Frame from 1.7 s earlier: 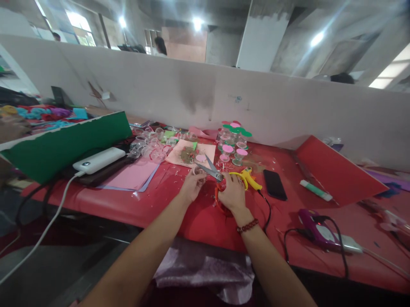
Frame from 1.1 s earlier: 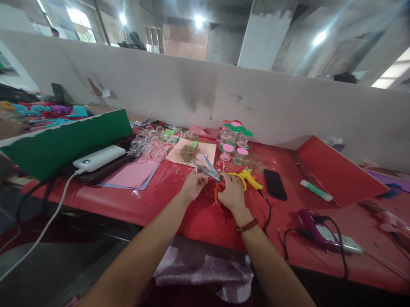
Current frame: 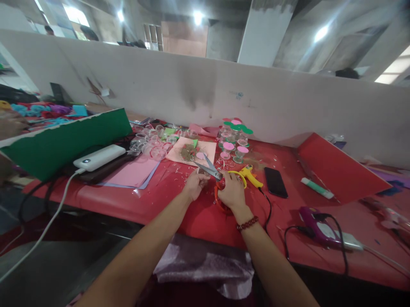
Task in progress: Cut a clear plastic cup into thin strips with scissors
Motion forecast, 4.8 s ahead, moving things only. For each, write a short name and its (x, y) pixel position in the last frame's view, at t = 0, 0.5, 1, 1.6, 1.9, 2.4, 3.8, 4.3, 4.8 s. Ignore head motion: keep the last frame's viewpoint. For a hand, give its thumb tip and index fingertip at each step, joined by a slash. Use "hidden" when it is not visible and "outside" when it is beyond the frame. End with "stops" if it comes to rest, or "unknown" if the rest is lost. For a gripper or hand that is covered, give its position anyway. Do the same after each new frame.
left hand: (210, 181)/(208, 174) (206, 175)/(201, 169) (205, 177)/(202, 169) (206, 177)/(202, 172) (208, 178)/(204, 173) (210, 181)/(207, 175) (215, 174)/(209, 173) stops

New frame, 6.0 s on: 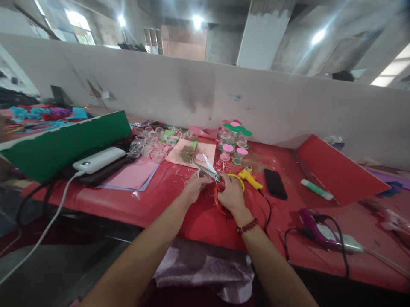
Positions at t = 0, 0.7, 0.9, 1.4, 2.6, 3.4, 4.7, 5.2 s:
small clear plastic cup: (203, 174) (203, 174) (207, 178) (201, 174) (203, 175) (204, 175) (195, 174) (194, 172)
left hand: (212, 182)/(207, 178) (212, 183)/(207, 177) (213, 186)/(209, 180) (210, 181)/(207, 175) (212, 182)/(207, 178) (211, 179)/(208, 177) (197, 167)/(195, 171) (199, 172)/(195, 169)

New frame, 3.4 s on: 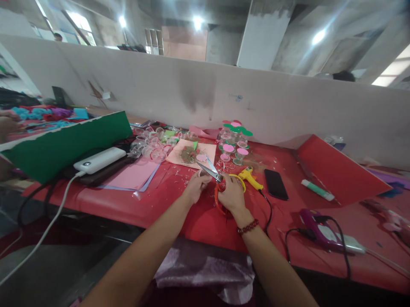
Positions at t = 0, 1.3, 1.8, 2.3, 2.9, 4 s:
small clear plastic cup: (204, 175) (195, 175) (194, 172) (203, 176) stops
left hand: (212, 179)/(209, 177) (198, 167)/(196, 172) (199, 172)/(196, 169) (209, 174)/(205, 175) (207, 170)/(206, 172) (209, 172)/(207, 174)

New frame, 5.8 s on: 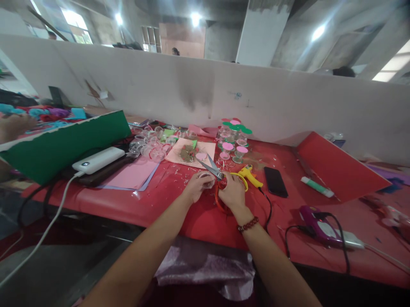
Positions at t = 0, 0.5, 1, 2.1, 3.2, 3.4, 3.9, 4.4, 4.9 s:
scissors with red and yellow handles: (220, 176) (220, 175) (220, 176) (224, 174) (228, 175) (230, 174) (232, 176) (235, 176) (232, 181)
small clear plastic cup: (208, 179) (206, 178) (207, 178) (205, 178) (206, 177) (208, 177) (206, 165) stops
left hand: (215, 179)/(212, 181) (214, 177)/(212, 179) (214, 177)/(211, 179) (209, 178)/(210, 176) (203, 164)/(210, 171) (205, 166)/(212, 172) (204, 152)/(210, 159) (204, 157)/(209, 161) (204, 157)/(209, 163)
right hand: (221, 185)/(222, 173) (221, 185)/(222, 173) (221, 185)/(222, 173) (224, 184)/(226, 172) (227, 183)/(231, 172) (227, 182)/(231, 172) (228, 184)/(231, 173) (231, 184)/(233, 173) (228, 184)/(233, 177)

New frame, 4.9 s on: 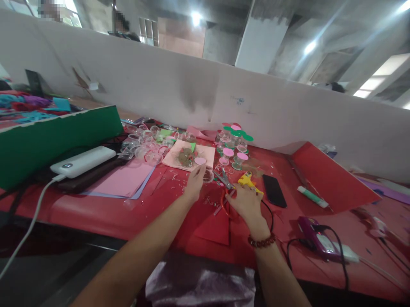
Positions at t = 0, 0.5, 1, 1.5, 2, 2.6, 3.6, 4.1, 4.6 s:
scissors with red and yellow handles: (231, 188) (240, 190) stops
small clear plastic cup: (208, 176) (214, 178) (217, 181) stops
left hand: (206, 164)/(211, 170) (208, 170)/(214, 170) (224, 189)/(221, 175) (223, 190)/(219, 177) (223, 193)/(220, 179) (217, 184)/(217, 175) (218, 188)/(217, 174) (219, 188)/(217, 174) (221, 190)/(218, 177)
right hand: (229, 193)/(233, 184) (215, 181)/(214, 174) (223, 180)/(219, 175) (222, 181)/(219, 179) (223, 183)/(221, 184) (226, 179)/(223, 181) (222, 181)/(219, 180) (223, 181)/(220, 182) (221, 182)/(219, 184)

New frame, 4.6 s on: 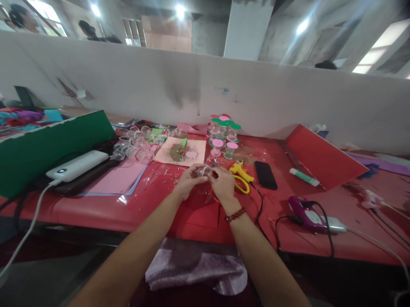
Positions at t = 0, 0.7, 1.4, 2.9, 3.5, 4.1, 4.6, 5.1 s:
left hand: (208, 179)/(205, 167) (207, 178)/(204, 167) (207, 178)/(205, 167) (207, 177)/(205, 167) (207, 178)/(205, 167) (206, 178)/(204, 167) (203, 172)/(204, 166) (205, 174)/(204, 167)

